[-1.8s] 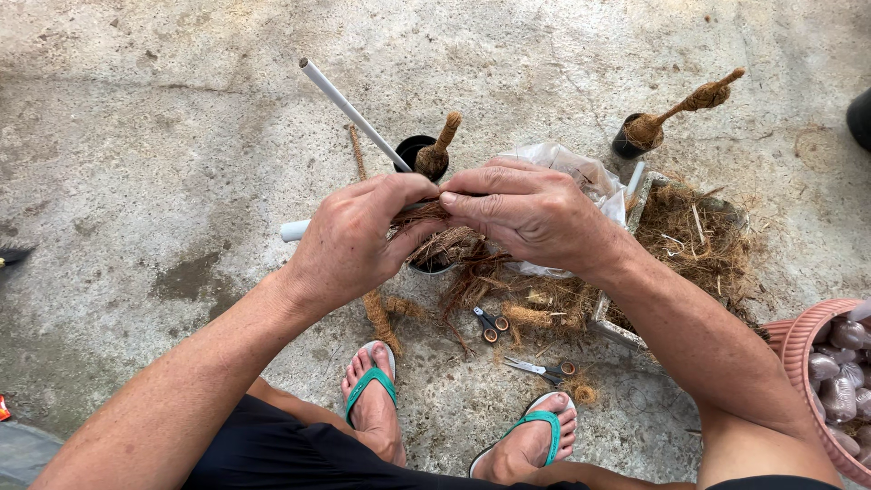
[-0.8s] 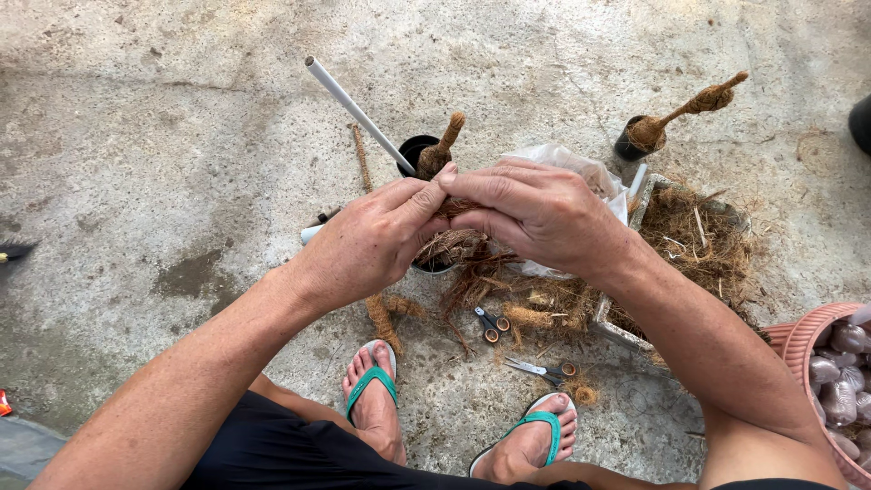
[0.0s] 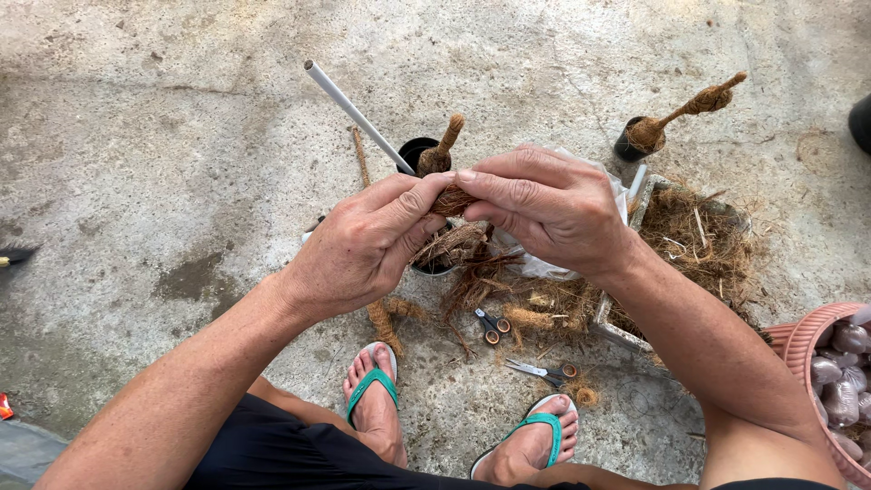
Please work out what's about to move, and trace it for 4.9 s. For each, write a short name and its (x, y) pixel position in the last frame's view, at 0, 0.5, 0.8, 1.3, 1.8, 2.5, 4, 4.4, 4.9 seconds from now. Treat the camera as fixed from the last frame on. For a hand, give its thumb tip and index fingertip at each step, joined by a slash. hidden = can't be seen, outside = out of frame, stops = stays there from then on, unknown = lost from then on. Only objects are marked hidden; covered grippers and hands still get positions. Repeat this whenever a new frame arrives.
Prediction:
pale plastic pipe wrapped in brown coconut fiber: (449, 201) (437, 178) (432, 172) (433, 190) (437, 197) (439, 216) (415, 270) (419, 249) (430, 248)
left hand: (435, 226)/(455, 172) (422, 201)/(437, 157) (418, 192)/(435, 153) (428, 207)/(450, 162) (431, 216)/(452, 175) (425, 216)/(457, 207) (437, 238)/(453, 262) (452, 245)/(465, 271) (450, 264)/(465, 279)
right hand: (468, 220)/(462, 181) (461, 194)/(456, 156) (454, 195)/(457, 158) (464, 211)/(453, 178) (455, 222)/(455, 189) (445, 232)/(457, 190) (458, 256)/(449, 226) (462, 267)/(453, 237) (468, 283)/(452, 249)

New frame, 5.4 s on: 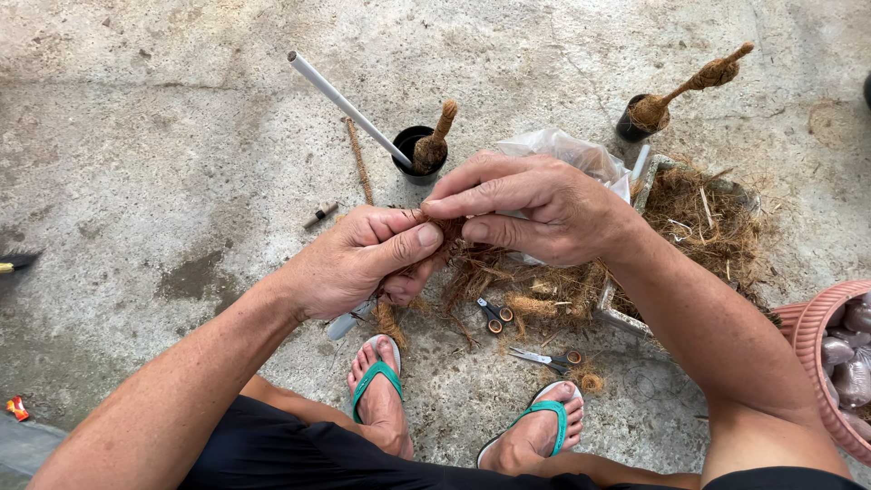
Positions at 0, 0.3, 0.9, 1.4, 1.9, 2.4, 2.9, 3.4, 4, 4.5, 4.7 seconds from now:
pale plastic pipe wrapped in brown coconut fiber: (438, 234) (433, 243) (421, 251) (420, 268) (428, 245) (435, 245) (447, 242) (435, 231) (425, 228) (432, 228) (435, 230)
left hand: (432, 232)/(446, 259) (426, 225)/(436, 261) (420, 217)/(431, 256) (432, 233)/(451, 270) (438, 254)/(449, 276) (442, 260)/(448, 288) (433, 251)/(452, 276) (433, 250)/(450, 271) (418, 229)/(431, 255) (436, 251)/(464, 236) (440, 255)/(453, 259)
right hand: (468, 242)/(433, 210) (453, 247)/(431, 208) (467, 259)/(427, 210) (464, 258)/(443, 231) (463, 259)/(442, 235) (468, 271)/(443, 240) (487, 241)/(452, 222) (458, 262)/(443, 240) (451, 239)/(428, 209) (483, 211)/(441, 189) (486, 201)/(434, 197)

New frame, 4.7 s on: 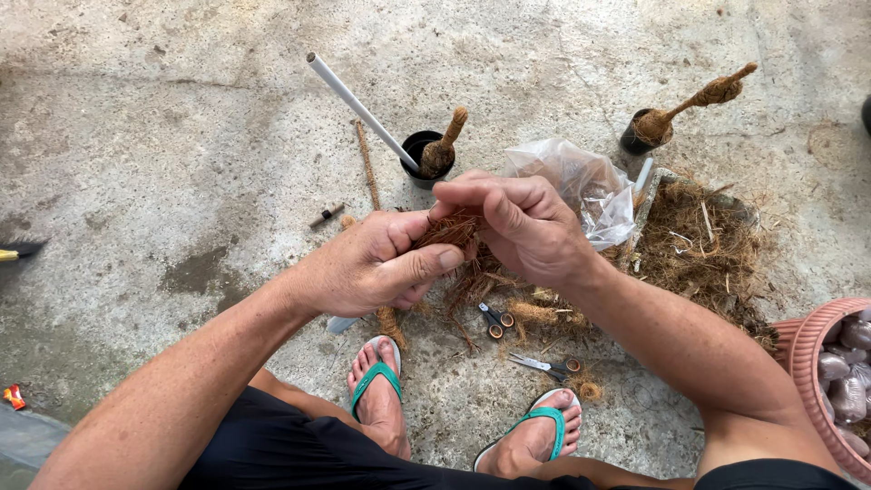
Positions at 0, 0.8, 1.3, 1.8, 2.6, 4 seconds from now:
pale plastic pipe wrapped in brown coconut fiber: (449, 231) (440, 227) (443, 233) (449, 211) (438, 215) (431, 196)
left hand: (452, 256)/(465, 260) (444, 239)/(436, 210) (452, 242)/(437, 215) (449, 242)/(442, 214) (449, 235)/(454, 217) (438, 212)/(440, 210)
right hand: (501, 204)/(450, 199) (446, 254)/(435, 208) (447, 236)/(449, 216) (460, 239)/(443, 216) (463, 227)/(456, 206) (510, 168)/(500, 158)

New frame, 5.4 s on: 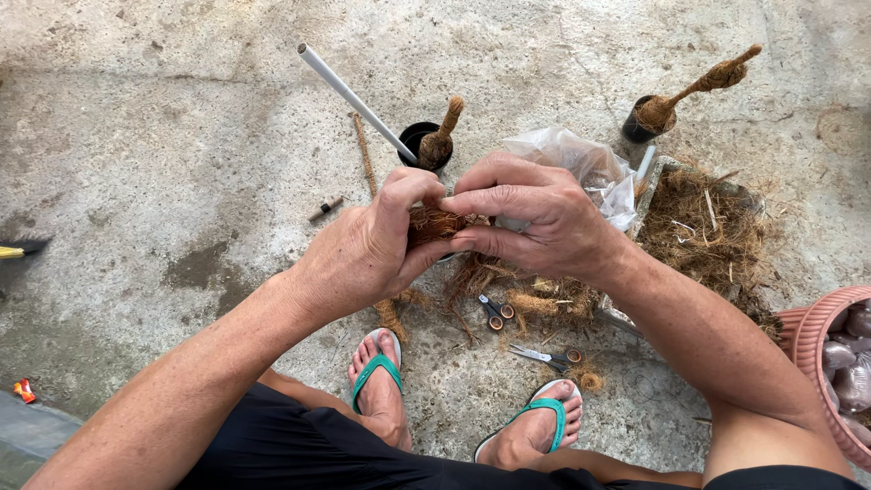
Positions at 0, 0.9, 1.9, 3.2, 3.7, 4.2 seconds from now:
pale plastic pipe wrapped in brown coconut fiber: (433, 225) (444, 227) (457, 268) (492, 232) (484, 228) (480, 229)
left hand: (453, 252)/(427, 186) (465, 255)/(433, 204) (480, 228)/(511, 271) (487, 240)/(490, 273) (485, 240)/(495, 266) (486, 243)/(490, 265)
right hand: (462, 254)/(447, 210) (462, 253)/(462, 213) (496, 257)/(484, 230) (511, 267)/(491, 206) (512, 241)/(509, 219) (510, 229)/(509, 214)

